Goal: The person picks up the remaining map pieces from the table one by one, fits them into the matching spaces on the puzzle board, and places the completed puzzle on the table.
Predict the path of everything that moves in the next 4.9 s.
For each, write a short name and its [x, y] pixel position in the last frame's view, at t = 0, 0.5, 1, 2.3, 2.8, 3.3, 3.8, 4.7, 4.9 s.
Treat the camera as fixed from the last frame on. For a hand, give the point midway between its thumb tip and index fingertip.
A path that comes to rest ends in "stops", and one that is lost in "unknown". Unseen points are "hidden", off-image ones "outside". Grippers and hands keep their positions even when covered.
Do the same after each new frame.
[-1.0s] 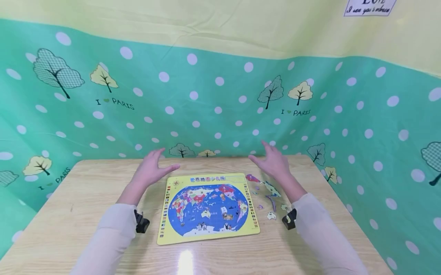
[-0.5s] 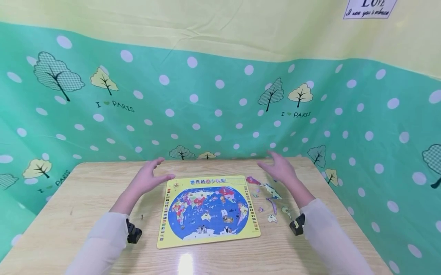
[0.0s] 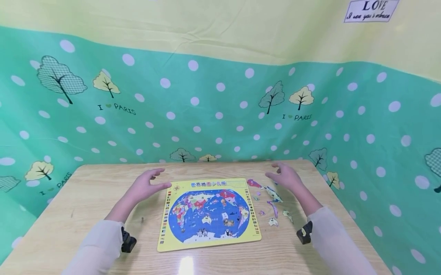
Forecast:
left hand: [162, 178] [163, 186] [166, 196] [169, 204] unknown
right hand: [268, 170] [271, 179] [273, 189] [273, 196] [273, 197] [273, 195] [275, 193] [275, 190] [276, 189]

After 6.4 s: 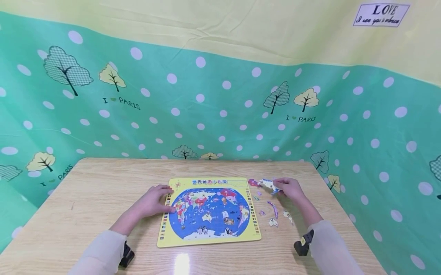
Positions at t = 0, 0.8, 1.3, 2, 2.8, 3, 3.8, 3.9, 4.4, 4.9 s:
large pale Russia map puzzle piece: [269, 185] [263, 183] [259, 182] [252, 182] [246, 182] [244, 183] [238, 183] [237, 183] [233, 184] [228, 184]
right hand: [273, 184] [267, 182] [262, 181] [255, 180] [248, 180] [247, 181] [240, 181] [239, 181] [235, 182] [229, 183]

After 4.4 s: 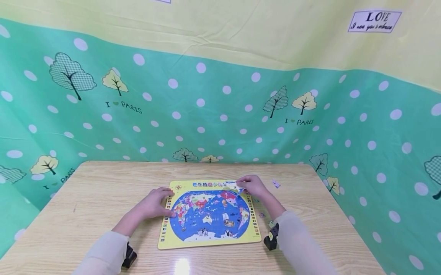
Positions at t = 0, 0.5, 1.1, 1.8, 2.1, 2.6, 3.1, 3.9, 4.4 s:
large pale Russia map puzzle piece: [233, 186] [228, 186] [221, 188] [212, 190] [207, 192] [202, 194] stops
right hand: [235, 184] [229, 185] [222, 186] [213, 188] [208, 190] [202, 192] [200, 193] stops

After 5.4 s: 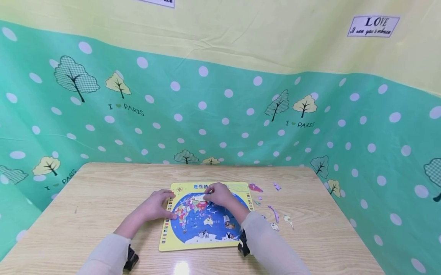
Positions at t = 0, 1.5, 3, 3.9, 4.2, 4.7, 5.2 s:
right hand: [200, 198] [201, 200] [190, 202] [188, 202] [189, 202] [197, 199] [203, 203]

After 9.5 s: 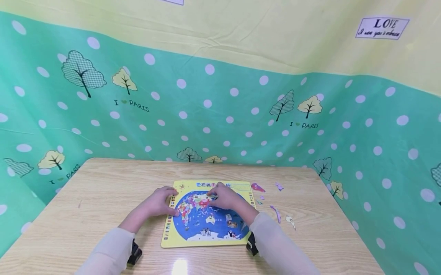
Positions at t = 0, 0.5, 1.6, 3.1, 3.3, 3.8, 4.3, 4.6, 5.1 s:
right hand: [204, 202] [203, 202] [192, 202] [191, 206] [191, 206] [199, 200] [209, 200] [215, 198] [223, 195]

